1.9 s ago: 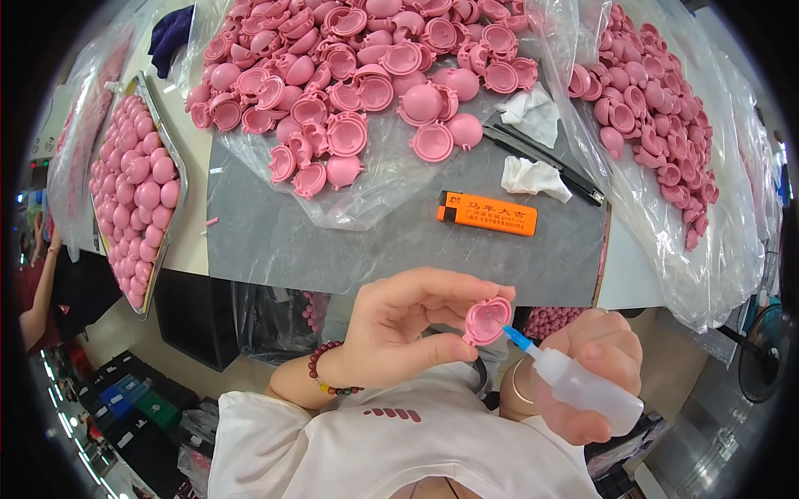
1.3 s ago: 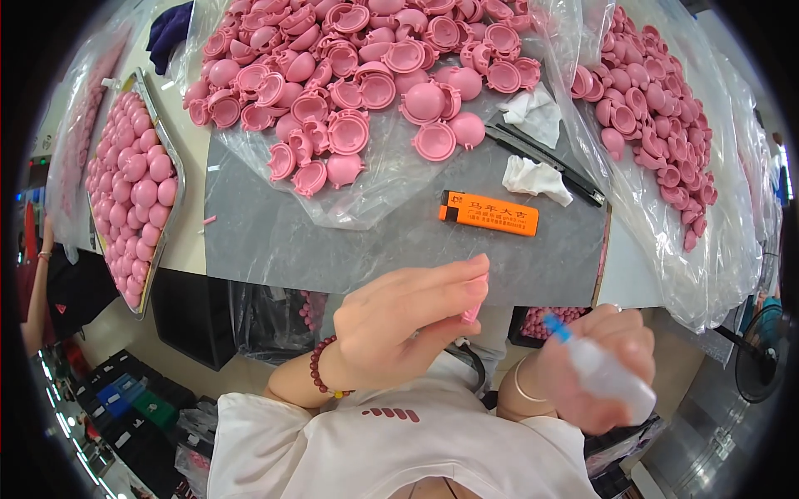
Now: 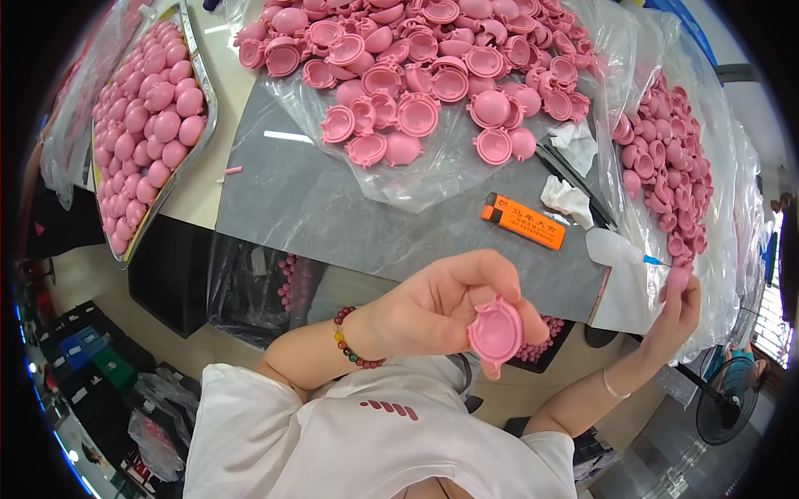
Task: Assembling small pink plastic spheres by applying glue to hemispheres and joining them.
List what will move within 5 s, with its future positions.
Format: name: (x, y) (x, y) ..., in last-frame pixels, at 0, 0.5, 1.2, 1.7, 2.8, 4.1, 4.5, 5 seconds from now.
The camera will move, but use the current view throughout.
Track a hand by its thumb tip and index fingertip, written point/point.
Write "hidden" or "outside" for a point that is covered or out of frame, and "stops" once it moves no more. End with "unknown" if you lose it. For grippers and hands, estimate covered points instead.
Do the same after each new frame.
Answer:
glue bottle with blue nozzle: (614, 249) (614, 249) (614, 249) (614, 249) (614, 249) (619, 255) (627, 269) (625, 268)
pink rimmed hemisphere: (496, 333) (531, 326) (537, 340) (534, 344) (528, 335) (490, 369) (117, 93) hidden
small pink molded hemisphere: (678, 277) (608, 289) (565, 345) (552, 344) (534, 339) (496, 372) (119, 94) hidden
left hand: (467, 343)/(503, 293) (511, 369)/(530, 289) (515, 367)/(541, 313) (519, 366)/(546, 321) (522, 370)/(544, 316) (460, 400)/(495, 338) (125, 83)/(118, 75) (268, 62)/(266, 40)
right hand: (672, 275)/(675, 269) (608, 298)/(619, 283) (541, 356)/(577, 326) (523, 351)/(559, 328) (513, 345)/(552, 351) (611, 255)/(620, 240) (623, 264)/(622, 249) (619, 262)/(620, 245)

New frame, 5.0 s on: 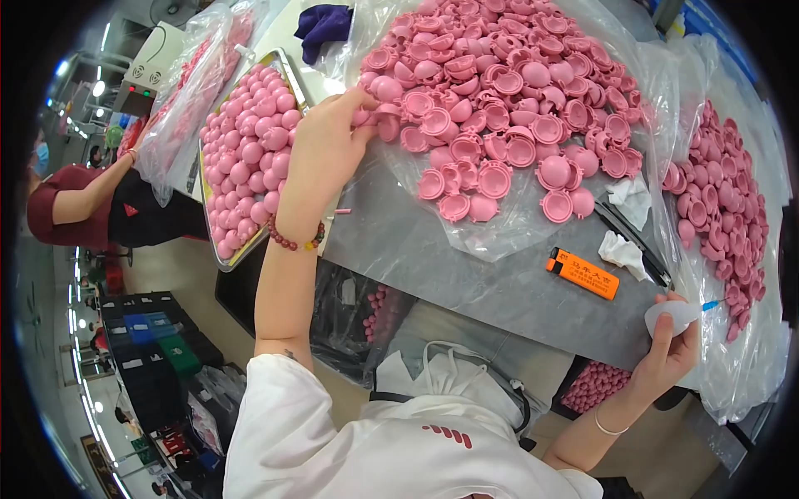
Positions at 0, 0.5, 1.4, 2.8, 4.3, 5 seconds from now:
glue bottle with blue nozzle: (672, 317) (680, 325) (678, 390) (648, 406) (661, 298) (661, 298)
pink rimmed hemisphere: (386, 121) (426, 133) (570, 349) (565, 354) (552, 357) (576, 365)
small pink molded hemisphere: hidden hidden hidden hidden (724, 298) (616, 380)
left hand: (374, 124)/(371, 105) (448, 156)/(451, 117) (559, 375)/(580, 312) (548, 385)/(571, 331) (539, 369)/(555, 324) (559, 393)/(579, 345)
right hand: (669, 311)/(673, 296) (676, 322)/(682, 301) (652, 439)/(684, 365) (616, 466)/(639, 374) (716, 310)/(731, 287) (602, 379)/(628, 352)

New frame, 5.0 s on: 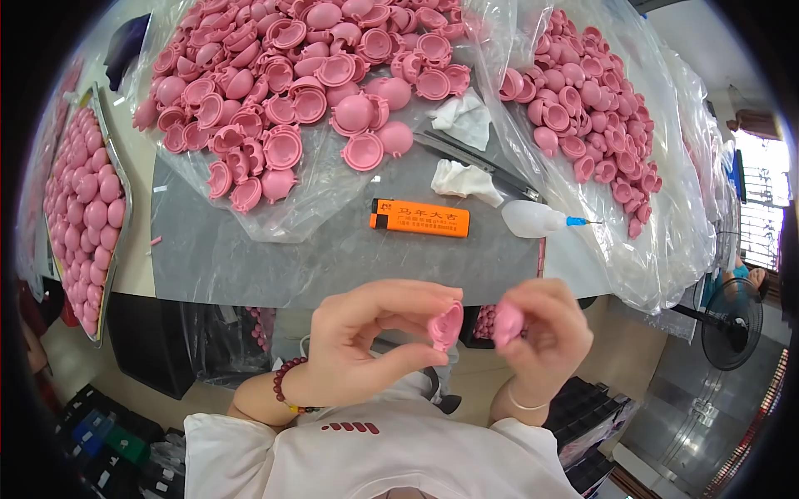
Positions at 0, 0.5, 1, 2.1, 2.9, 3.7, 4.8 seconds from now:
glue bottle with blue nozzle: (534, 220) (534, 220) (534, 220) (539, 245) (537, 248) (534, 248) hidden
pink rimmed hemisphere: (446, 326) (460, 329) (439, 324) (411, 332) (421, 355) (423, 343) (392, 308)
small pink molded hemisphere: (507, 323) (471, 325) (446, 326) (416, 338) (427, 357) (428, 343) (392, 312)
left hand: (439, 363)/(439, 304) (447, 353)/(455, 311) (447, 367)/(448, 294) (390, 363)/(433, 306) (428, 410)/(428, 333) (436, 391)/(434, 317) (402, 365)/(396, 279)
right hand: (490, 327)/(511, 288) (457, 348)/(479, 299) (512, 319)/(542, 302) (538, 254)/(540, 228) (535, 255)/(535, 230) (531, 256)/(533, 230) unknown

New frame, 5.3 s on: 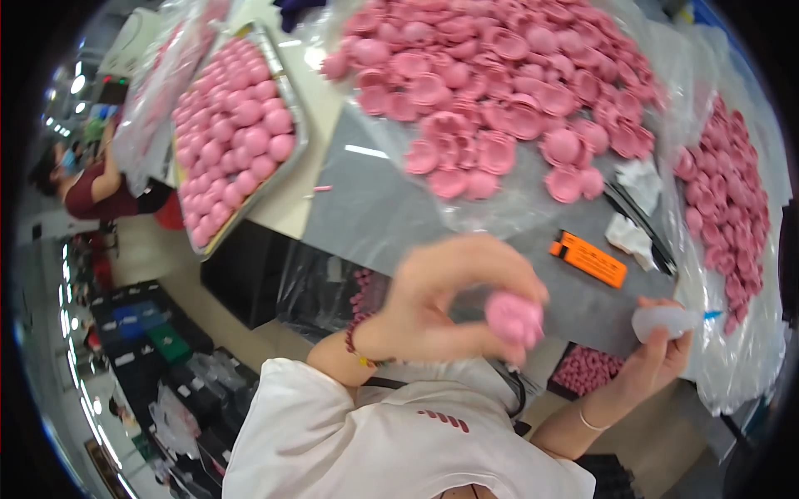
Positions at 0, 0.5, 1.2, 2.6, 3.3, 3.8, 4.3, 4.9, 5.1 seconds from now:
glue bottle with blue nozzle: (664, 323) (662, 318) (471, 328) (578, 346) stops
orange lighter: (589, 258) (589, 258) (590, 258) hidden (616, 350) hidden hidden (640, 391) (676, 380)
pink rimmed hemisphere: (512, 318) (195, 135) hidden hidden hidden hidden hidden hidden hidden
small pink molded hemisphere: (516, 321) (198, 136) hidden hidden hidden hidden hidden hidden hidden
left hand: (509, 334)/(509, 270) (197, 130)/(186, 121) (457, 328)/(492, 301) (582, 349)/(585, 335) stops
right hand: (661, 329)/(668, 302) (660, 325)/(664, 298) (570, 281)/(595, 261) (614, 343)/(602, 348) (616, 344)/(605, 345) (619, 348)/(606, 354) (619, 349)/(607, 355) (645, 388)/(638, 375) (665, 378)/(673, 363)

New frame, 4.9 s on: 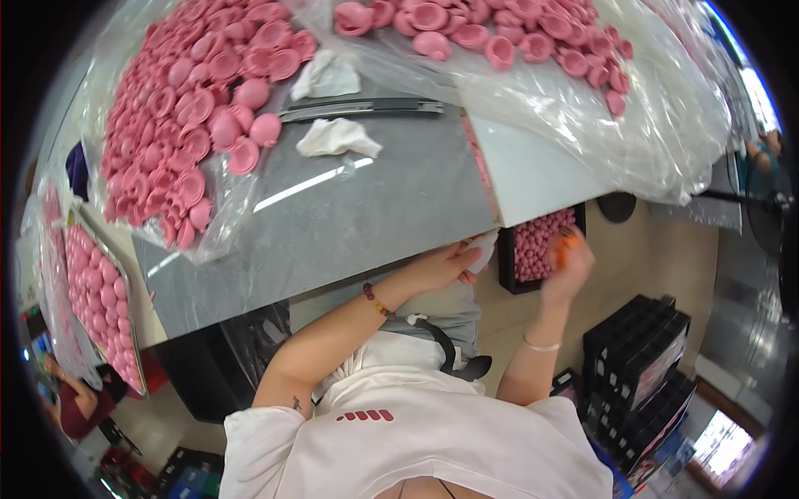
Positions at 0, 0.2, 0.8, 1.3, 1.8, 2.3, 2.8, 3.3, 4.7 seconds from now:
glue bottle with blue nozzle: (481, 252) (483, 251) (505, 264) (536, 172) (400, 58) (421, 55) (414, 304) (400, 310) (416, 266)
orange lighter: (564, 249) (564, 215) (382, 142) stops
pink rimmed hemisphere: (185, 235) (185, 235) (185, 235) (188, 234) (192, 233) (178, 275) (302, 280) (304, 277) (310, 279)
left hand: (480, 252)/(482, 236) (484, 251)/(487, 237) (501, 268)/(510, 248) (220, 260)/(200, 241) (207, 244)/(187, 231) (175, 294)/(173, 270) (328, 337)/(294, 251) (333, 338)/(293, 251) (337, 320)/(288, 259)
right hand: (573, 240)/(557, 233) (559, 221)/(558, 197) (522, 267)/(525, 245) (546, 172)/(529, 106) (367, 61)/(386, 41) (399, 51)/(409, 36) (517, 379)/(407, 240) (481, 397)/(393, 263) (466, 333)/(435, 173)

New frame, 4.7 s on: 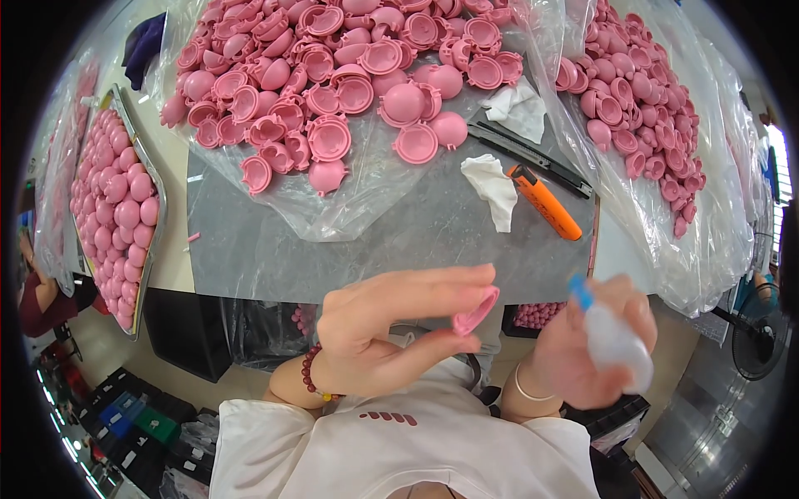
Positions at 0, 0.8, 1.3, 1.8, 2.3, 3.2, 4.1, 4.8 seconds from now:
glue bottle with blue nozzle: (613, 343) (538, 201) (523, 185) (523, 185) (523, 185) (523, 185) (588, 244) (592, 249)
pink rimmed hemisphere: (476, 311) (476, 344) (428, 329) (455, 314) (475, 305) (481, 317) (442, 316) (197, 169)
small pink molded hemisphere: hidden hidden (675, 190) (556, 282) (525, 288) (475, 325) (432, 334) (154, 189)
left hand: (468, 348)/(465, 287) (454, 405)/(471, 315) (443, 382)/(448, 305) (460, 361)/(447, 279) (467, 353)/(464, 276) (475, 369)/(475, 294) (374, 348)/(463, 276) (171, 205)/(152, 178)
right hand: (614, 386)/(622, 279) (527, 220)/(562, 198) (643, 207)/(671, 184) (560, 276)/(565, 257) (524, 293)/(537, 261) (567, 267)/(607, 241) (598, 252)/(587, 215) (592, 249)/(585, 215)

